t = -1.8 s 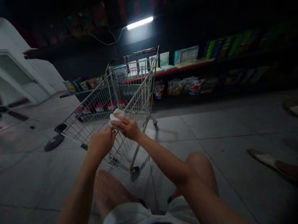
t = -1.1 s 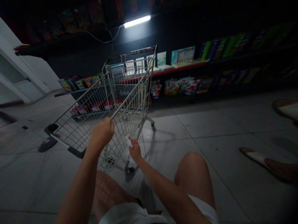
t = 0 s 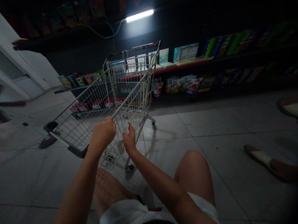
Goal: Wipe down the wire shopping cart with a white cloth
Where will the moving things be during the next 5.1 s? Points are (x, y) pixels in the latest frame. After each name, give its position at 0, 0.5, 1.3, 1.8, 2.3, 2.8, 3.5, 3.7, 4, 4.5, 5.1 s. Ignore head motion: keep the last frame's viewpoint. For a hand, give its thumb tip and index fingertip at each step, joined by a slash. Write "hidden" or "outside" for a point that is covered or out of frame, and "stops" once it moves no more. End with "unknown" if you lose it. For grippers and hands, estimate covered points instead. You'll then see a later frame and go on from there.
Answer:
wire shopping cart: (115, 109) (116, 110) (117, 115) (119, 115) (122, 112) (124, 109) (123, 109) (122, 108) (122, 108) stops
white cloth: (123, 141) (128, 141) (114, 113) (118, 113) (133, 108) (140, 114) (138, 131) (146, 116) (137, 125) (139, 131) (128, 153)
left hand: (113, 122)/(110, 123) (112, 124)/(110, 127) (108, 129)/(105, 134) (108, 129)/(102, 135) (115, 117)/(112, 121) (121, 113)/(117, 117) (122, 114)/(118, 117) (123, 114)/(118, 117) (123, 114)/(118, 117) (123, 114)/(118, 117) (129, 135)/(130, 134)
right hand: (124, 133)/(127, 122) (130, 149)/(124, 140) (116, 127)/(107, 116) (124, 119)/(113, 114) (132, 119)/(129, 107) (138, 123)/(140, 110) (137, 137)/(131, 134) (147, 123)/(146, 113) (134, 134)/(134, 122) (140, 138)/(136, 130) (129, 145)/(130, 137)

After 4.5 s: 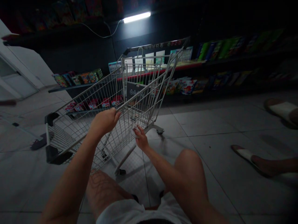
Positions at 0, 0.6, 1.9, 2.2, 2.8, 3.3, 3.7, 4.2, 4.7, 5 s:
wire shopping cart: (119, 108) (121, 109) (116, 115) (117, 115) (117, 110) (118, 108) (117, 107) (115, 108) stops
white cloth: (136, 130) (125, 152) (91, 143) (101, 161) (132, 106) (138, 105) (132, 130) (136, 116) (134, 129) (155, 89)
left hand: (120, 113)/(115, 116) (127, 134)/(128, 133) (71, 142)/(74, 136) (86, 135)/(85, 131) (118, 113)/(112, 117) (124, 108)/(116, 110) (114, 112)/(106, 115) (122, 103)/(115, 108) stops
right hand: (137, 138)/(133, 130) (126, 144)/(127, 137) (95, 155)/(85, 151) (106, 164)/(98, 164) (132, 115)/(127, 107) (139, 115)/(137, 103) (137, 136)/(131, 127) (140, 121)/(136, 110) (139, 130)/(134, 124) (157, 96)/(157, 83)

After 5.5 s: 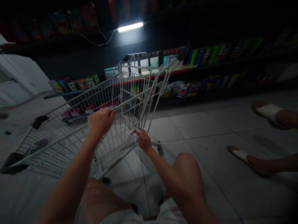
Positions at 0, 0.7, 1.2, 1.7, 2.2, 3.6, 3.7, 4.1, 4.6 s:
wire shopping cart: (106, 117) (102, 121) (100, 123) (98, 121) (100, 119) (104, 120) stops
white cloth: (136, 133) (137, 97) (126, 107) (141, 104) (171, 66) (134, 146) (140, 139) (136, 134) (133, 146)
left hand: (115, 111)/(108, 115) (111, 118)/(106, 117) (109, 119)/(101, 121) (132, 104)/(125, 106) (139, 105)/(129, 108) (136, 107)/(127, 108) stops
right hand: (140, 136)/(135, 128) (135, 105)/(127, 96) (136, 113)/(127, 105) (142, 115)/(139, 102) (169, 80)/(169, 57) (137, 151)/(131, 143) (140, 146)/(136, 137) (135, 143)/(131, 134) (136, 149)/(130, 145)

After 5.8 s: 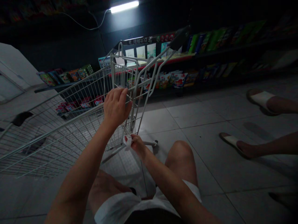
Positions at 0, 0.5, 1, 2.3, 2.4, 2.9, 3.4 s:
wire shopping cart: (98, 112) (102, 107) (102, 107) (95, 115) (93, 114) (82, 119) (75, 117)
white cloth: hidden (132, 126) (132, 140) (138, 128) (136, 129) (114, 78) (147, 38)
left hand: (131, 102)/(129, 93) (120, 128)/(123, 123) (129, 122)/(126, 119) (120, 130)/(118, 132) (117, 132)/(115, 135) (83, 119)/(86, 118) (95, 101)/(99, 90)

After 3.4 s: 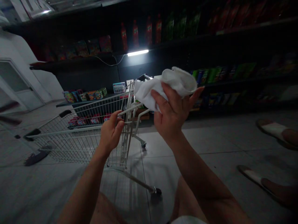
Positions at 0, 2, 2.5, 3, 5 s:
wire shopping cart: (103, 132) hidden (121, 123) (123, 118) (119, 122)
white cloth: (163, 88) hidden (125, 111) (113, 128) (117, 156)

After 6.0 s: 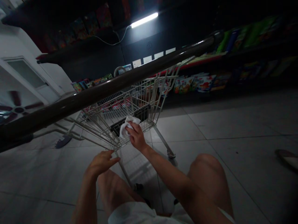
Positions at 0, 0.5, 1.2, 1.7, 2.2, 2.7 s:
white cloth: (129, 125) (135, 125) (135, 107) (160, 90) (158, 114) (158, 107)
left hand: (118, 152)/(116, 144) (118, 98)/(114, 92) (115, 96)/(111, 92) (115, 96)/(112, 93) (116, 95)/(111, 93) (117, 95)/(111, 92)
right hand: (130, 133)/(124, 128) (135, 128)/(130, 127) (134, 115)/(128, 109) (162, 96)/(156, 87) (161, 120)/(155, 114) (152, 109)/(159, 102)

